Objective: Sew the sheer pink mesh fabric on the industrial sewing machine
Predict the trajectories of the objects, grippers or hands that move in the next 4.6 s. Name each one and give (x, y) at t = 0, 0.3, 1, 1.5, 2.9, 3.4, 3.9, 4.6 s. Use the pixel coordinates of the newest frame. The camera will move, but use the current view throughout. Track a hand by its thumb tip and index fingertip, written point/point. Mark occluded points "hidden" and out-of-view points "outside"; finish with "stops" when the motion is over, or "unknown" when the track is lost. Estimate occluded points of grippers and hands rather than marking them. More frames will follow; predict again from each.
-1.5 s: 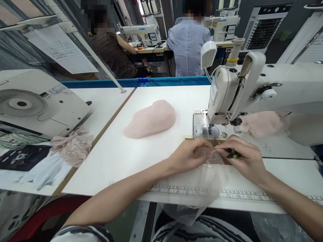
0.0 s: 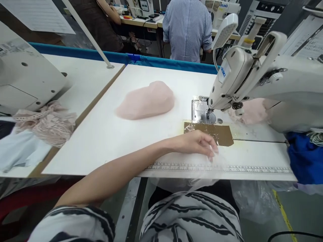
sheer pink mesh fabric piece: (199, 171) (199, 169) (207, 169) (204, 171) (204, 169) (203, 161) (208, 159) (204, 163)
green and black thread snips: hidden (317, 159) (248, 158) (237, 163) (257, 179) hidden hidden (264, 137)
left hand: (215, 158)/(219, 156) (216, 156)/(217, 148) (218, 146)/(215, 148) (221, 150)/(215, 152) (214, 149)/(211, 149) (214, 141)/(211, 142) (217, 139)/(212, 135) (213, 138)/(210, 141)

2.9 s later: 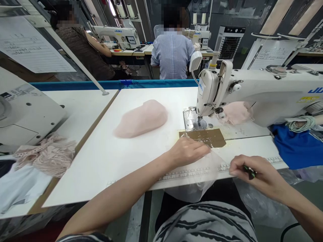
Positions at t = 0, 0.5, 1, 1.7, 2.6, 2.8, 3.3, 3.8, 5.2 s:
sheer pink mesh fabric piece: (202, 171) (199, 164) (205, 162) (202, 166) (202, 161) (202, 161) (205, 157) (204, 151) (205, 144)
green and black thread snips: (249, 171) hidden hidden (251, 134) stops
left hand: (207, 151)/(205, 152) (206, 144)/(204, 145) (208, 141)/(204, 139) (206, 141)/(204, 145) (206, 140)/(202, 143) (205, 140)/(202, 143) (204, 140)/(198, 148) (199, 134)/(199, 127) (202, 135)/(204, 129)

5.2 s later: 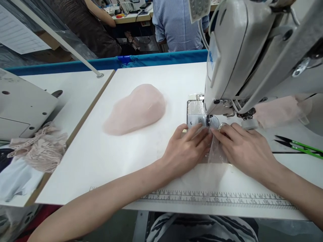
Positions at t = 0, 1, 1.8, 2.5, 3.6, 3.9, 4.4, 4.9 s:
sheer pink mesh fabric piece: (213, 158) (215, 152) (214, 152) (214, 150) (213, 150) (212, 145) (210, 139) (210, 136)
left hand: (209, 145)/(214, 135) (209, 141)/(212, 131) (209, 140)/(212, 131) (197, 150)/(204, 158) (207, 157)/(215, 150) (203, 156)/(213, 148) (200, 147)/(213, 138) (202, 140)/(211, 132)
right hand: (227, 138)/(215, 129) (226, 135)/(215, 123) (228, 132)/(217, 124) (227, 156)/(215, 149) (226, 149)/(215, 153) (225, 149)/(214, 152) (228, 140)/(215, 141) (223, 136)/(215, 138)

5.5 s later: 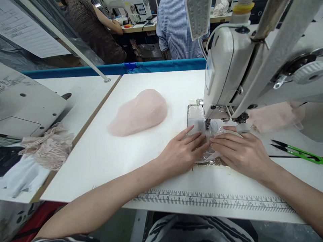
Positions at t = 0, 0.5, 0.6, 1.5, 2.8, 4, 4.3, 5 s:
sheer pink mesh fabric piece: (209, 144) (208, 139) (208, 137) (209, 128) (208, 138) (206, 130) stops
left hand: (201, 152)/(210, 145) (200, 146)/(210, 138) (200, 142)/(210, 135) (204, 120)/(209, 126) (205, 149)/(210, 139) (203, 141)/(208, 133) (202, 142)/(207, 136) (203, 139)/(207, 133)
right hand: (220, 144)/(212, 147) (221, 140)/(213, 141) (222, 137)/(213, 139) (219, 127)/(220, 130) (219, 141)/(213, 139) (220, 136)/(212, 136) stops

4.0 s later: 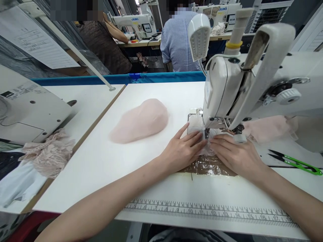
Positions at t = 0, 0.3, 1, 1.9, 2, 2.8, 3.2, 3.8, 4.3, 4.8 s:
sheer pink mesh fabric piece: (206, 139) (206, 140) (207, 139) (206, 138) (206, 140) (205, 153) (208, 153) stops
left hand: (203, 150)/(208, 142) (202, 151)/(207, 145) (203, 148)/(207, 142) (205, 150)/(206, 138) (210, 161)/(205, 137) (202, 146)/(206, 143) (206, 153)/(209, 143) (208, 155)/(208, 143) (208, 154)/(208, 142) (206, 165)/(208, 157)
right hand: (220, 145)/(211, 145) (220, 147)/(211, 148) (222, 145)/(211, 146) (222, 143)/(212, 142) (222, 144)/(212, 142) (219, 152)/(212, 151) (217, 148)/(214, 136) (216, 148)/(215, 138) (216, 147)/(214, 138) (211, 173)/(213, 156)

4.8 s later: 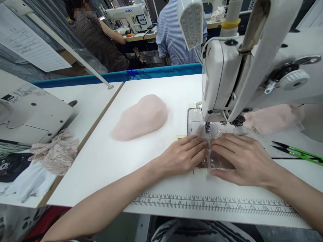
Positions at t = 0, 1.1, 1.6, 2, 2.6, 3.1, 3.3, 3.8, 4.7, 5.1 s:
sheer pink mesh fabric piece: (209, 147) (208, 145) (208, 145) (208, 144) (207, 140) (207, 138) (206, 135) (202, 127) (202, 124) (201, 123)
left hand: (206, 159)/(208, 151) (211, 163)/(206, 140) (211, 160)/(206, 137) (212, 171)/(208, 143) (206, 156)/(208, 144) (210, 162)/(207, 143) (209, 161)/(206, 143) (209, 156)/(205, 137) (208, 145)/(205, 128) (204, 145)/(201, 135)
right hand: (211, 167)/(213, 150) (219, 152)/(210, 152) (219, 151)/(210, 149) (220, 149)/(210, 146) (220, 149)/(209, 146) (219, 149)/(210, 146) (219, 149)/(210, 145) (213, 145)/(210, 139) (214, 140)/(213, 132) (222, 136)/(215, 127)

